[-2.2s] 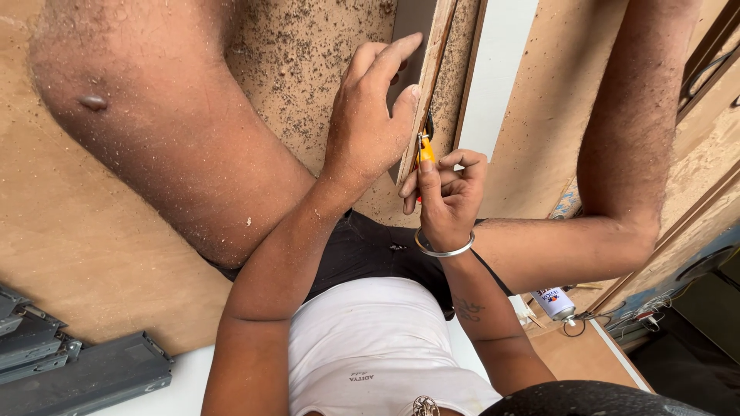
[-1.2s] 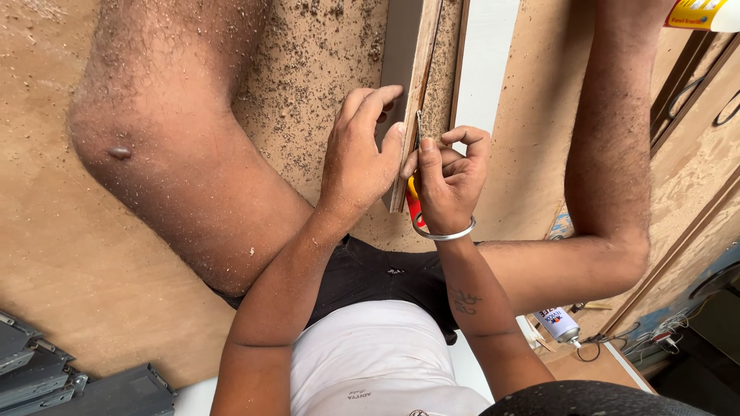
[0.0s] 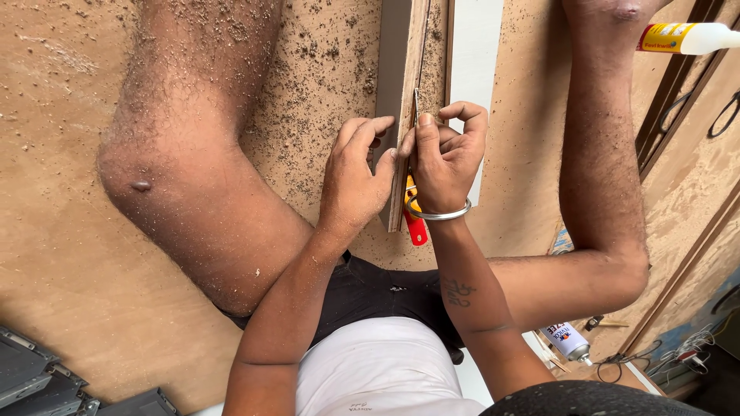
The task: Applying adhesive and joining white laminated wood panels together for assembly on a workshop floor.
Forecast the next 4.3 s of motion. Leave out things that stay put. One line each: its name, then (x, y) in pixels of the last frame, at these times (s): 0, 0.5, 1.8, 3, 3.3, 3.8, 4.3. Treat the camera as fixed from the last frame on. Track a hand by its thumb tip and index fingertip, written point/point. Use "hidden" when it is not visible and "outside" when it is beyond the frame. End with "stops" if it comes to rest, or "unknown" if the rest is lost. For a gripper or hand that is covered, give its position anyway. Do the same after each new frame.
long white laminated plywood panel: (399, 98) (400, 95) (400, 97) (398, 120) (397, 119) (397, 116) (399, 111)
thin metal drill bit: (416, 103) (418, 94) (419, 101) (403, 226) (402, 212) (405, 187) (412, 159)
right hand: (425, 116)/(443, 111) (432, 104)/(446, 97) (418, 123)/(441, 111) (399, 240)/(414, 237) (402, 225)/(417, 220) (406, 202)/(424, 195) (414, 173)/(433, 165)

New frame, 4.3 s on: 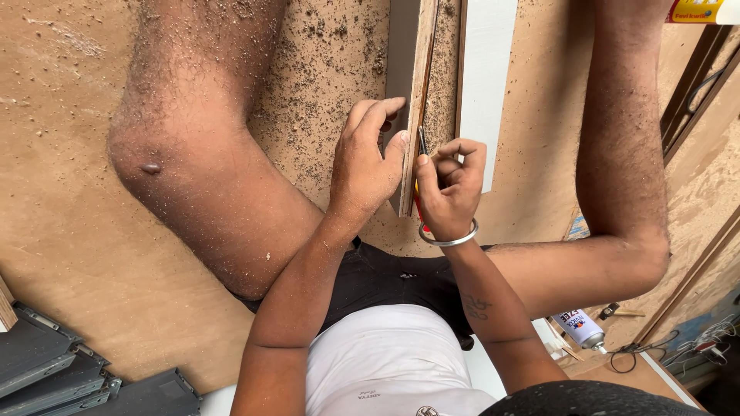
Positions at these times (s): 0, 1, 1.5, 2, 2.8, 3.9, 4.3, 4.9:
long white laminated plywood panel: (408, 90) (410, 72) (409, 72) (409, 73) (409, 79) (411, 94) (407, 91) (403, 99)
thin metal drill bit: (422, 141) (432, 67) (435, 37) (436, 30) (436, 34) (520, 130) (542, 154) (542, 154)
left hand: (403, 134)/(399, 100) (405, 133)/(401, 99) (403, 131)/(399, 95) (403, 130)/(399, 95) (402, 133)/(400, 97) (401, 129)/(399, 99) (399, 107)/(394, 88) (388, 86)/(390, 62)
right hand: (423, 156)/(444, 147) (437, 85)/(463, 75) (441, 57)/(465, 46) (443, 51)/(468, 38) (443, 54)/(465, 40) (450, 207)/(460, 202) (499, 164)/(505, 158) (405, 208)/(406, 200)

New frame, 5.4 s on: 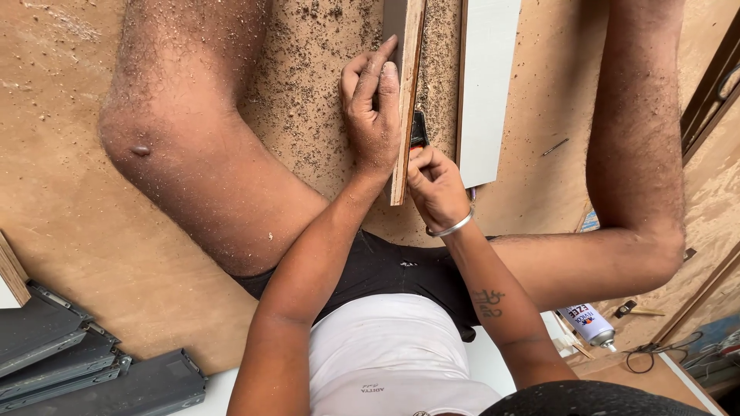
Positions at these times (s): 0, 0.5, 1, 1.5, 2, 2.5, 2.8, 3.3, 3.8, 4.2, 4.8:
long white laminated plywood panel: (408, 87) (407, 86) (408, 81) (414, 76) (414, 69) (409, 76) (411, 79) (409, 74) (409, 77) (408, 76) (410, 66)
left hand: (389, 74)/(393, 47) (389, 71)/(391, 40) (391, 71)/(393, 40) (396, 68)/(404, 36) stops
right hand: (411, 166)/(415, 167) (416, 129)/(418, 136) (421, 99)/(421, 113) (431, 50)/(431, 69) (438, 1)/(434, 33) (423, 122)/(420, 88) (427, 123)/(416, 75) (432, 86)/(423, 22) (427, 115)/(423, 59) (425, 88)/(422, 30) (424, 126)/(421, 75)

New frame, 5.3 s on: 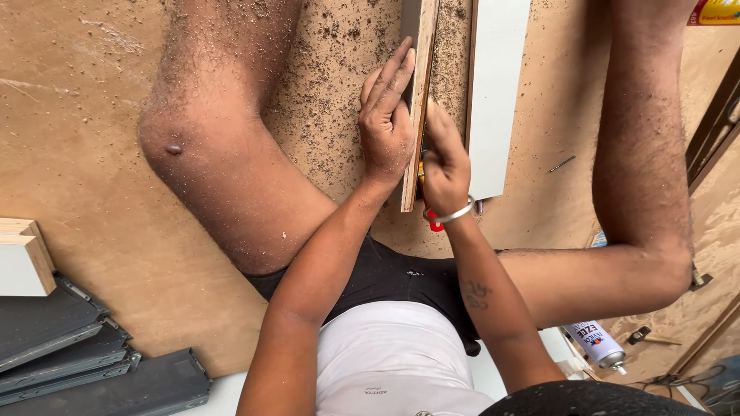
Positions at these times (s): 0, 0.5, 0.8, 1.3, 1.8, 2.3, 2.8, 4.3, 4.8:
long white laminated plywood panel: (420, 92) (417, 84) (418, 83) (418, 85) (413, 88) (438, 99) (427, 81) (430, 54) (413, 53)
left hand: (394, 97)/(413, 56) (393, 94)/(411, 55) (391, 97)/(410, 56) (390, 93)/(406, 59) (389, 92)/(402, 63) (431, 102)/(396, 58) (411, 107)/(413, 105) (398, 108)/(400, 103) (403, 111)/(427, 108)
right hand: (435, 150)/(427, 101) (429, 146)/(428, 94) (435, 155)/(431, 102) (429, 191)/(424, 165) (385, 187)/(405, 149) (424, 206)/(440, 185) (418, 211)/(450, 177) (409, 230)/(460, 172) (396, 220)/(439, 193)

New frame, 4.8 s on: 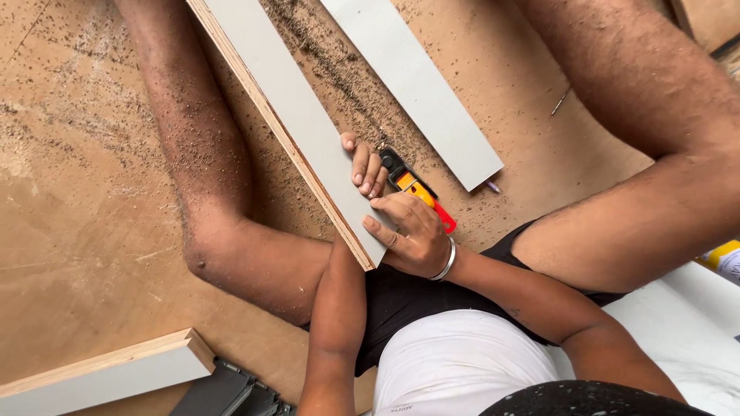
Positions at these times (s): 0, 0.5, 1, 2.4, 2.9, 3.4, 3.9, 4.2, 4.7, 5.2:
long white laminated plywood panel: (296, 127) (291, 139) (295, 144) (321, 161) (352, 175) (306, 69) (324, 35) (342, 37) (362, 47) (390, 45)
left hand: (334, 159)/(349, 146) (324, 165)/(341, 149) (325, 161)/(341, 148) (323, 169)/(342, 143) (324, 156)/(361, 143) (340, 138)/(380, 133) (361, 132)/(382, 133) (372, 139)/(393, 129) (378, 149)/(392, 165) (363, 140)/(379, 155)
right hand: (366, 246)/(362, 219) (356, 290)/(358, 236) (369, 262)/(361, 241) (399, 231)/(382, 224) (402, 207)/(398, 203) (380, 230)/(388, 182) (420, 195)/(422, 187) (443, 188)/(443, 159) (449, 192)/(442, 160) (487, 170)/(451, 167)

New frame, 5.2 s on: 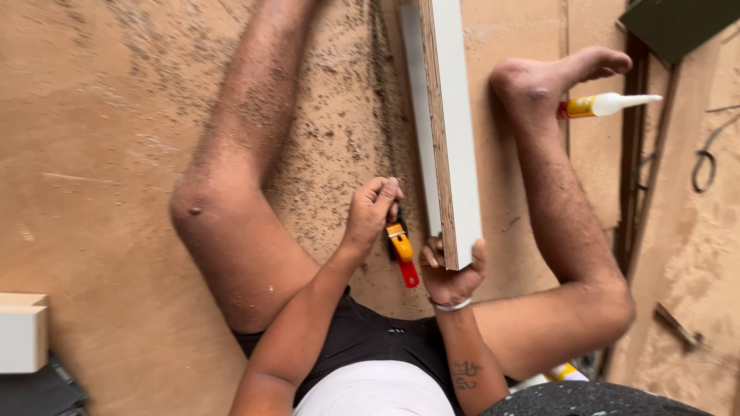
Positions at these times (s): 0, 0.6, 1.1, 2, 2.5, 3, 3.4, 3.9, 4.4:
long white laminated plywood panel: (450, 127) (450, 81) (451, 91) (429, 95) (405, 115) (375, 136) (369, 140) (371, 139) (379, 124)
left hand: (393, 182)/(398, 200) (386, 169)/(393, 186) (371, 165)/(376, 157) (399, 164)/(408, 170) (370, 158)/(385, 161) (360, 151)/(379, 160) (355, 149)/(374, 163) (339, 153)/(334, 136) (382, 169)/(384, 156)
right hand: (483, 242)/(455, 231) (479, 226)/(452, 210) (478, 226)/(454, 212) (447, 222)/(435, 201) (401, 233)/(406, 222) (366, 238)/(384, 215) (412, 229)/(408, 220) (372, 245)/(380, 213) (395, 236)/(398, 218)

